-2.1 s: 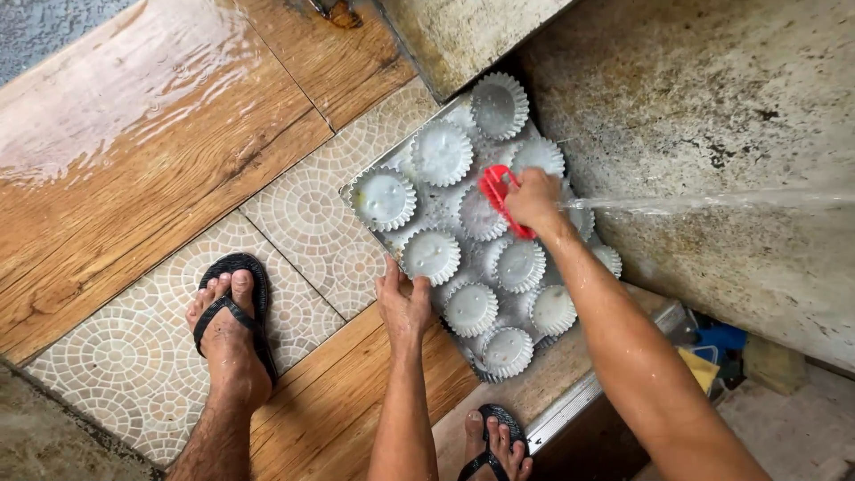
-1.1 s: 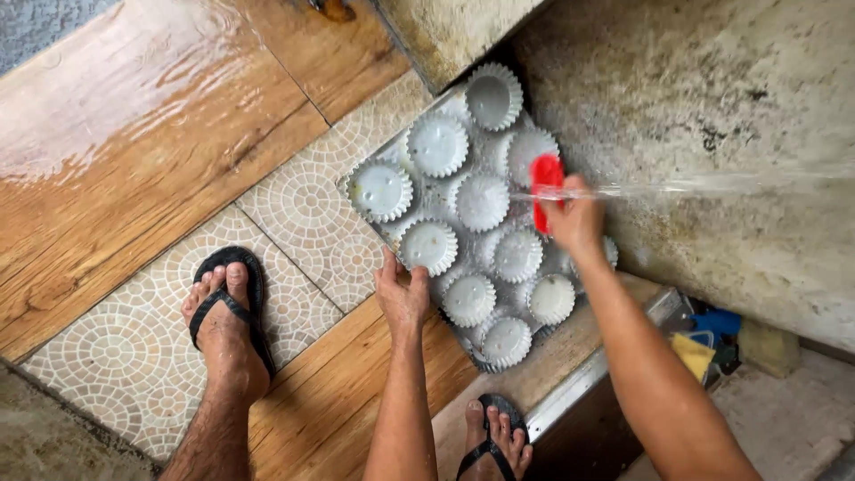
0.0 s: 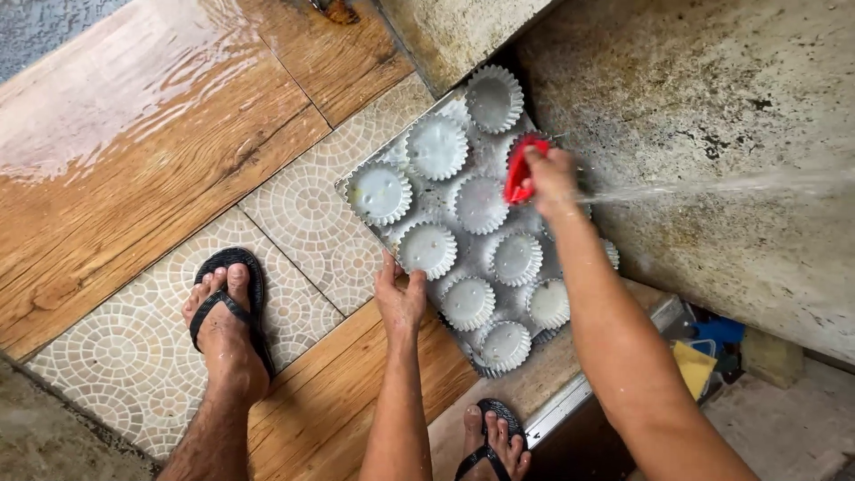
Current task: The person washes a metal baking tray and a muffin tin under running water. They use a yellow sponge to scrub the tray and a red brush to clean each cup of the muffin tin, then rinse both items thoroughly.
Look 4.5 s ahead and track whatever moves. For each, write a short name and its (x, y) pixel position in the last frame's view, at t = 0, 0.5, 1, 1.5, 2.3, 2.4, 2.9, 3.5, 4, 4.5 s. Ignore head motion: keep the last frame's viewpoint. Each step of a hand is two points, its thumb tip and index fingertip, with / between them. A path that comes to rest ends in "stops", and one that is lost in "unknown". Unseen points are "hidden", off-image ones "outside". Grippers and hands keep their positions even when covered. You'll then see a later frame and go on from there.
red scrub brush: (525, 168) (547, 194) (550, 207) (582, 229) (555, 230) (559, 254) (563, 239) (590, 220) (570, 210) (570, 263)
right hand: (532, 149)/(530, 160) (534, 179)/(540, 185) (547, 192)/(556, 193) (578, 246)/(584, 232) (549, 233)/(560, 233) (554, 251)/(560, 247) (557, 234)/(560, 235) (579, 240)/(580, 242) (578, 210)/(583, 209) (562, 251)/(571, 254)

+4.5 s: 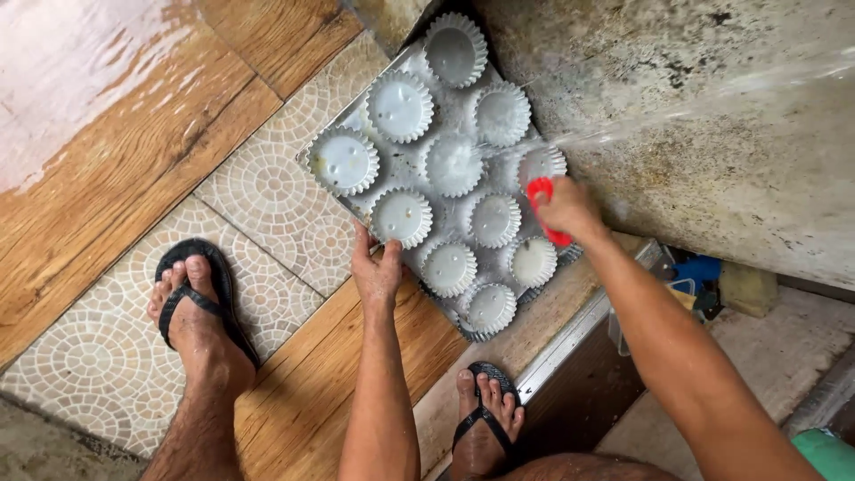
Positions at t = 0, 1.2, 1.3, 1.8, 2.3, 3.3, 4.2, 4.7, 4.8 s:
red scrub brush: (548, 211) (502, 224) (520, 199) (483, 225) (498, 220) (499, 250) (502, 253) (457, 289) (444, 278)
right hand: (539, 199)/(548, 201) (505, 236)/(506, 234) (517, 217)/(514, 214) (490, 208)/(486, 216) (490, 231)/(498, 225) (495, 236)/(495, 244) (513, 272)/(513, 258) (464, 290)/(475, 301) (452, 291)/(460, 299)

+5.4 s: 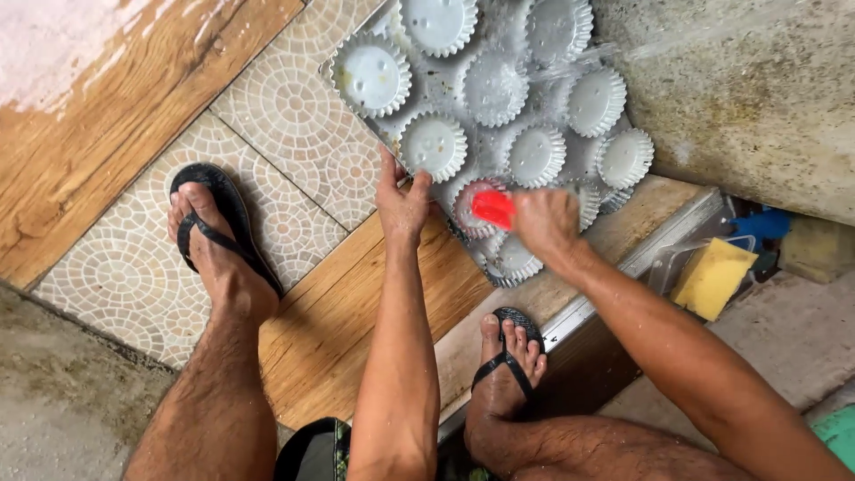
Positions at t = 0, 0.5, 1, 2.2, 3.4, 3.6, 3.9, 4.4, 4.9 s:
red scrub brush: (496, 208) (496, 222) (502, 188) (478, 242) (487, 219) (498, 176) (480, 231) (483, 202) (517, 210)
right hand: (516, 219)/(519, 221) (484, 232)/(492, 204) (499, 205)/(496, 207) (465, 223)/(473, 229) (486, 230)/(490, 226) (494, 206)/(492, 208) (470, 233)/(476, 231) (486, 228)/(485, 220) (519, 230)/(522, 222)

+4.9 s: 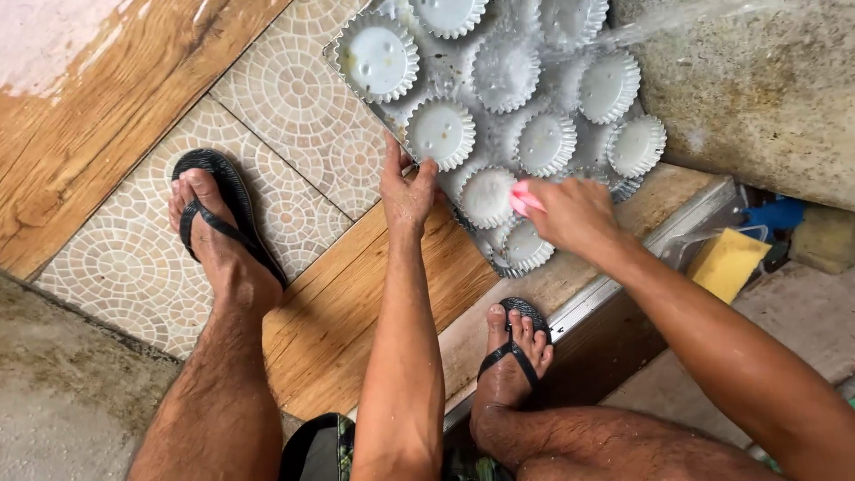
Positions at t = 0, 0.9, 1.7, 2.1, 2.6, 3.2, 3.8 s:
red scrub brush: (528, 199) (555, 233) (527, 275) (522, 263) (534, 251) (560, 219) (558, 226)
right hand: (529, 220)/(532, 211) (547, 252)/(536, 246) (519, 267)/(525, 271) (522, 240)/(522, 253) (537, 263)/(540, 260) (535, 253)/(529, 246) (532, 250)/(529, 246)

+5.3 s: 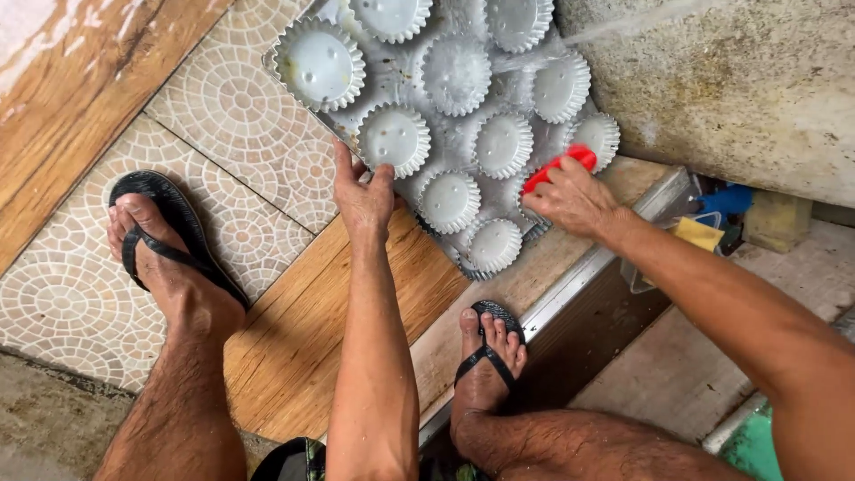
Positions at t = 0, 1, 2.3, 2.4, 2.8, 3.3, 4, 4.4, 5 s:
red scrub brush: (557, 170) (533, 214) (547, 205) (566, 199) (589, 183) (610, 148) (615, 161) (585, 171) (580, 148)
left hand: (381, 168)/(336, 143) (382, 172)/(336, 145) (385, 171)/(337, 141) (383, 171)/(336, 142) (380, 174)/(334, 144) (369, 170)/(324, 143) (369, 180)/(313, 149) stops
right hand: (543, 196)/(545, 200) (534, 190)/(532, 200) (541, 213)/(537, 205) (565, 197)/(563, 188) (586, 168)/(587, 173) (606, 162)/(602, 151) (598, 171)/(597, 178) (590, 171)/(590, 162) (591, 146)/(604, 148)

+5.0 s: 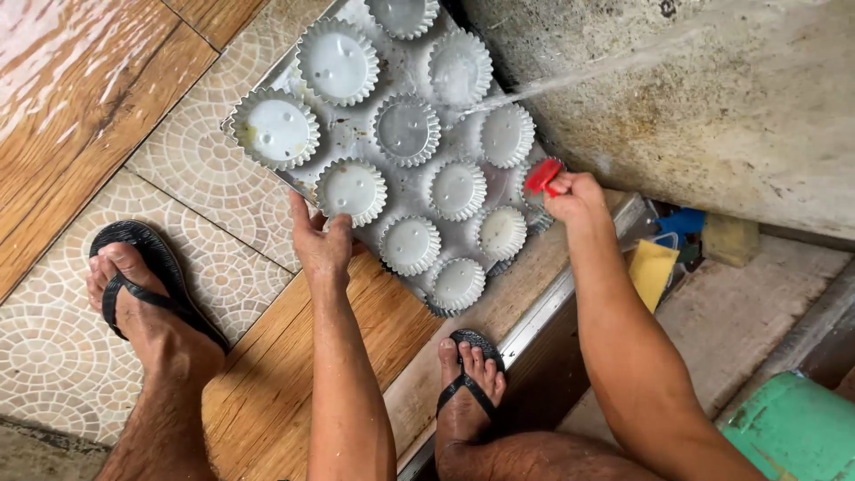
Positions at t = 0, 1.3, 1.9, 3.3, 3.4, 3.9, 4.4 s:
red scrub brush: (544, 178) (566, 156) (564, 179) (447, 16) outside (404, 20) outside
left hand: (339, 220)/(289, 195) (340, 217)/(292, 190) (342, 218)/(293, 194) (343, 216)/(296, 192) (346, 214)/(300, 191) (349, 208)/(301, 183) (356, 212)/(310, 187)
right hand: (554, 176)/(565, 177) (552, 182)/(549, 183) (552, 203)/(542, 191) outside outside (406, 12)/(414, 26) outside

